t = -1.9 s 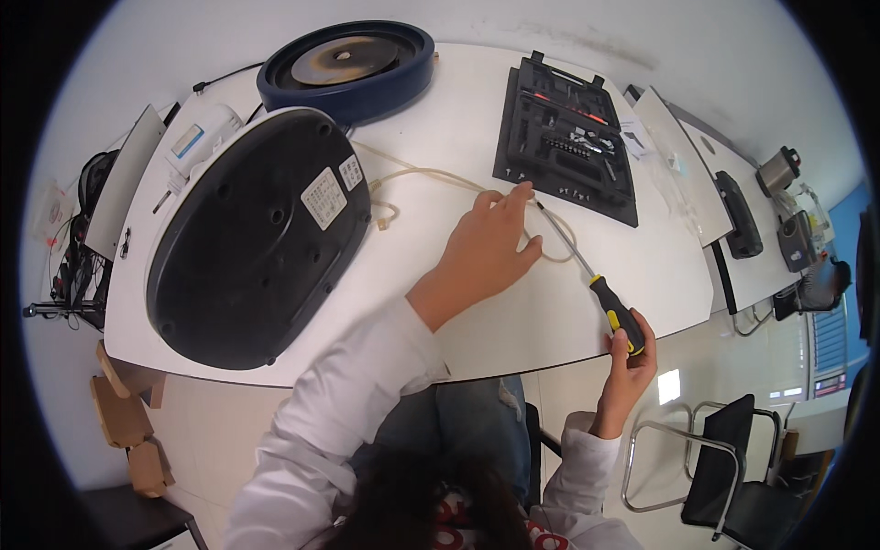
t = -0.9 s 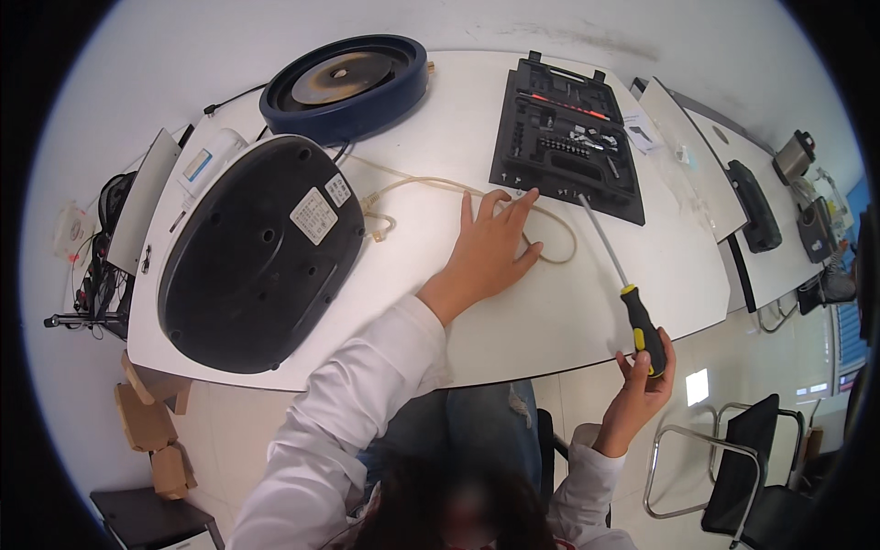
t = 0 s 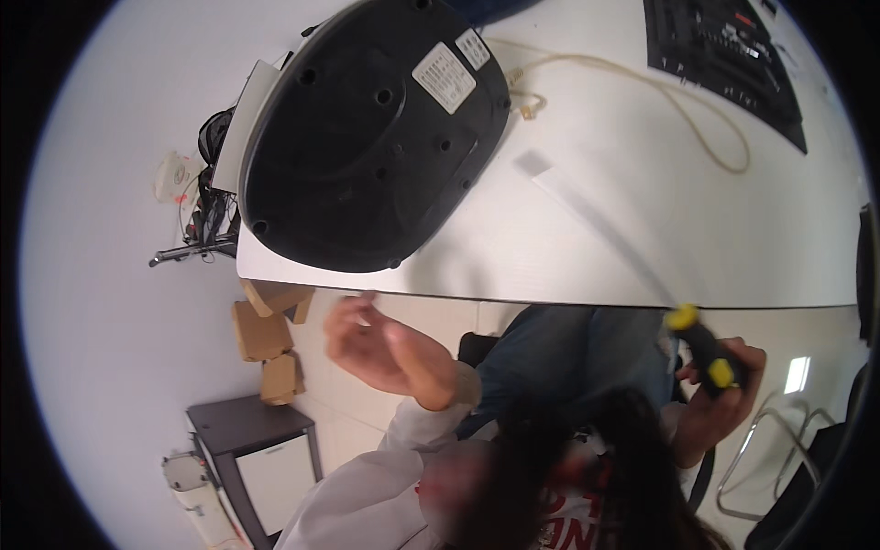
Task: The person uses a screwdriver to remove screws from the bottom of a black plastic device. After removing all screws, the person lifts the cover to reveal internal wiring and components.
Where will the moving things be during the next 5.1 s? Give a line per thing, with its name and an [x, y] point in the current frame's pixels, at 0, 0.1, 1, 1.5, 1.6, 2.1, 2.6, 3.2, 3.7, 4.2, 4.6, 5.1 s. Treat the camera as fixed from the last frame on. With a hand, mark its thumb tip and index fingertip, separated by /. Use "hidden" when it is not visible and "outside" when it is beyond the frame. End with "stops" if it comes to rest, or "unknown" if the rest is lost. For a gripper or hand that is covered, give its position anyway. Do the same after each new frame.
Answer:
black and yellow screwdriver: [682, 319] [606, 340] [490, 350] [482, 356] [480, 357] [485, 349] [473, 339] [477, 340] [474, 353] [473, 350] [476, 352] [463, 355]
left hand: [394, 321]/[353, 315] [345, 301]/[294, 289] [336, 261]/[324, 242] [337, 262]/[316, 238] [338, 262]/[312, 239] [340, 259]/[320, 235] [347, 248]/[324, 230] [342, 246]/[328, 229] [346, 254]/[324, 236] [344, 258]/[321, 236] [388, 317]/[391, 290] [439, 362]/[471, 348]
right hand: [738, 398]/[730, 341] [678, 404]/[684, 352] [528, 442]/[565, 385] [510, 465]/[567, 396] [504, 470]/[568, 400] [507, 462]/[587, 386] [498, 462]/[565, 383] [511, 439]/[547, 382] [518, 436]/[505, 418] [541, 427]/[517, 421] [545, 430]/[515, 436] [503, 443]/[540, 391]

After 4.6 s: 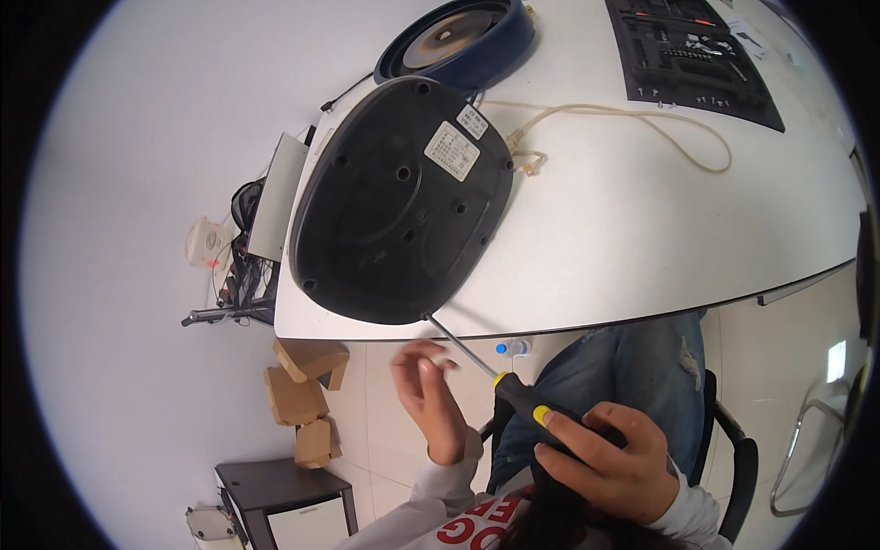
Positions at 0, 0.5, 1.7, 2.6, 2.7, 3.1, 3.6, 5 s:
black and yellow screwdriver: [502, 381] [491, 385] [496, 380] [500, 374] [500, 377] [522, 376] [522, 378] [536, 382]
left hand: [423, 362]/[424, 340] [470, 392]/[499, 382] [483, 399]/[511, 365] [466, 398]/[510, 358] [472, 396]/[510, 363] [504, 388]/[533, 356] [504, 388]/[532, 363] [516, 380]/[525, 368]
right hand: [573, 446]/[544, 452] [534, 461]/[563, 408] [542, 459]/[565, 409] [562, 452]/[549, 430] [561, 456]/[544, 437] [571, 447]/[590, 397] [571, 460]/[565, 425] [591, 429]/[580, 391]

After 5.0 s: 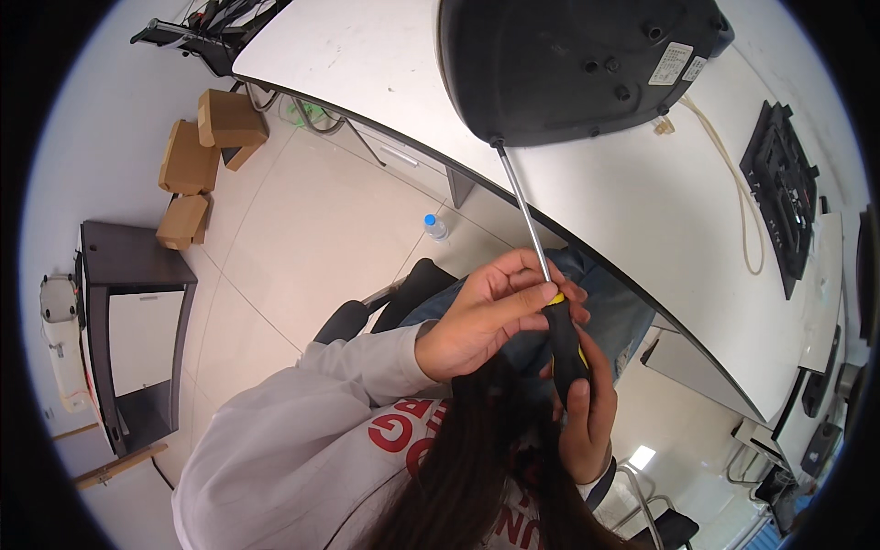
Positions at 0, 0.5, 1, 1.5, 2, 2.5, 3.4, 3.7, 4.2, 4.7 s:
black and yellow screwdriver: [554, 298] [554, 298] [576, 293] [587, 282] [598, 284] [593, 283] [603, 279] [614, 285] [609, 290] [601, 283]
left hand: [546, 284]/[561, 278] [463, 167]/[436, 121] [497, 97]/[445, 60] [496, 102]/[449, 64] [494, 101]/[448, 66] [491, 97]/[468, 87] [491, 102]/[433, 64] [481, 100]/[425, 63] [459, 117]/[437, 82] [576, 311]/[587, 305]
right hand: [578, 378]/[576, 332] [573, 385]/[587, 336] [548, 392]/[605, 356] [563, 386]/[618, 345] [578, 375]/[620, 353] [557, 386]/[622, 346] [555, 396]/[626, 355] [568, 394]/[618, 377] [572, 406]/[608, 393] [550, 415]/[599, 394]

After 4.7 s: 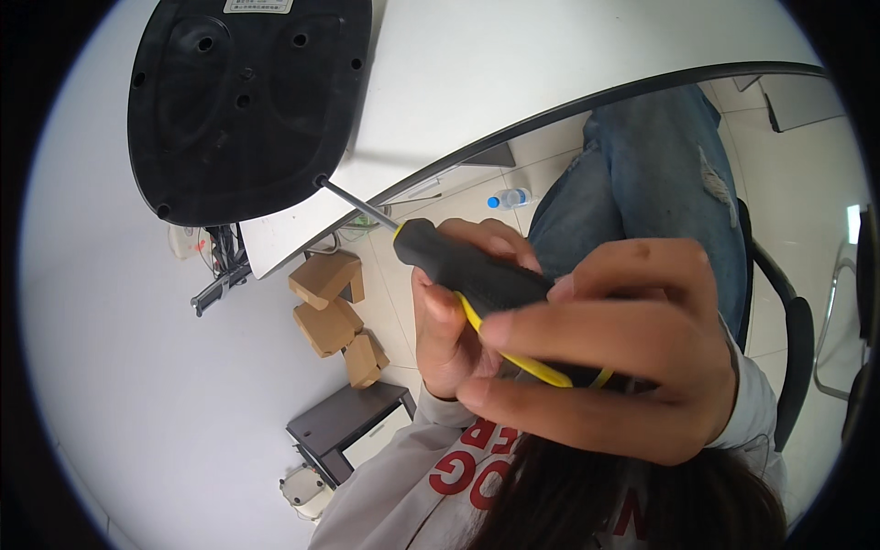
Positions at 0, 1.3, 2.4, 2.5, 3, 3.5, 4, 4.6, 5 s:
black and yellow screwdriver: [404, 236] [423, 238] [446, 249] [458, 254] [498, 281] [788, 124] [828, 151] [785, 93] [402, 162]
small metal screw: hidden [323, 185] [317, 184] [312, 184] [358, 215] hidden hidden hidden hidden
left hand: [382, 303]/[484, 232] [416, 301]/[459, 195] [345, 230]/[357, 194] [345, 232]/[357, 194] [353, 230]/[356, 207] outside outside [333, 80]/[289, 61] [205, 221]/[163, 259]
right hand: [523, 394]/[507, 363] [526, 371]/[533, 279] [578, 342]/[565, 305] [588, 348]/[577, 308] [636, 359]/[645, 303] unknown

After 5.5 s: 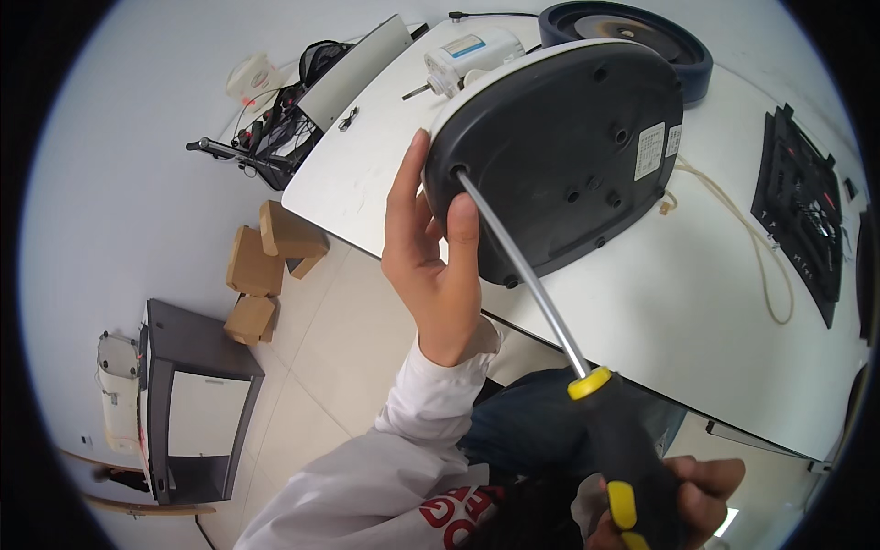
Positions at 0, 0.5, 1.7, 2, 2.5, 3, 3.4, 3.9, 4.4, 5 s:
black and yellow screwdriver: [590, 385] [579, 391] [541, 378] [575, 374] [621, 366] [636, 387] [609, 408] [544, 411] [602, 386] [596, 382]
left hand: [467, 193]/[418, 138] [474, 197]/[409, 141] [461, 190]/[399, 138] [466, 192]/[397, 140] [482, 199]/[403, 146] [487, 206]/[445, 154] [486, 206]/[454, 154] [478, 212]/[443, 160] [471, 220]/[441, 168] [478, 219]/[448, 167]
right hand: [575, 528]/[680, 487] [578, 541]/[668, 491] [526, 505]/[620, 504] [563, 520]/[689, 480] [608, 516]/[717, 460] [639, 537]/[714, 470] outside/[700, 508] outside outside/[663, 496] [615, 532]/[661, 477]

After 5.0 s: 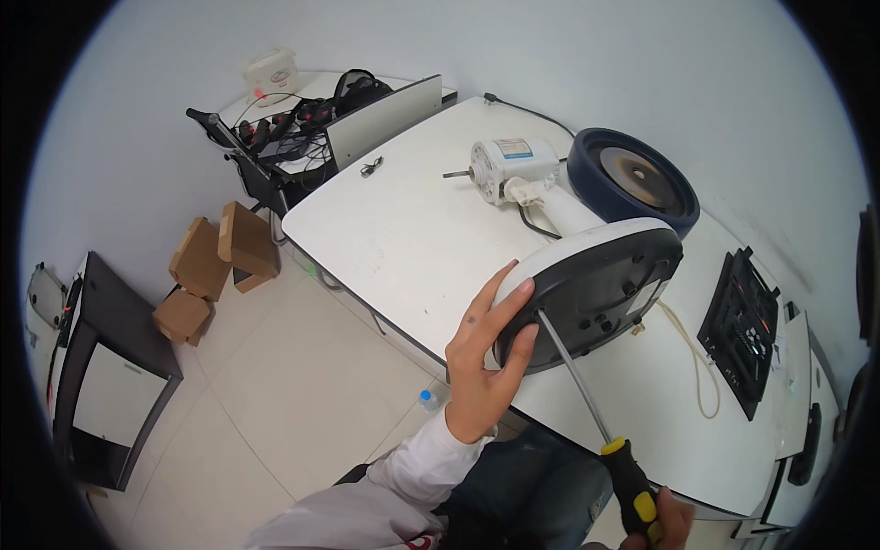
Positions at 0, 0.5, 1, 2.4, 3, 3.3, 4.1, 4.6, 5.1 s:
black and yellow screwdriver: [613, 447] [610, 446] [592, 450] [570, 460] [570, 463] [572, 461] [579, 463] stops
left hand: [534, 327]/[530, 283] [511, 398]/[493, 359] [599, 516]/[626, 474] [570, 529]/[610, 471] [569, 517]/[606, 450] [564, 512]/[615, 456] [559, 517]/[604, 442] [573, 500]/[613, 440] [577, 489]/[607, 430]
right hand: [637, 530]/[654, 497] [615, 526]/[607, 530] outside/[659, 527] outside/[628, 522] outside/[614, 528] outside [562, 549]/outside outside/[639, 539] outside/[636, 528]

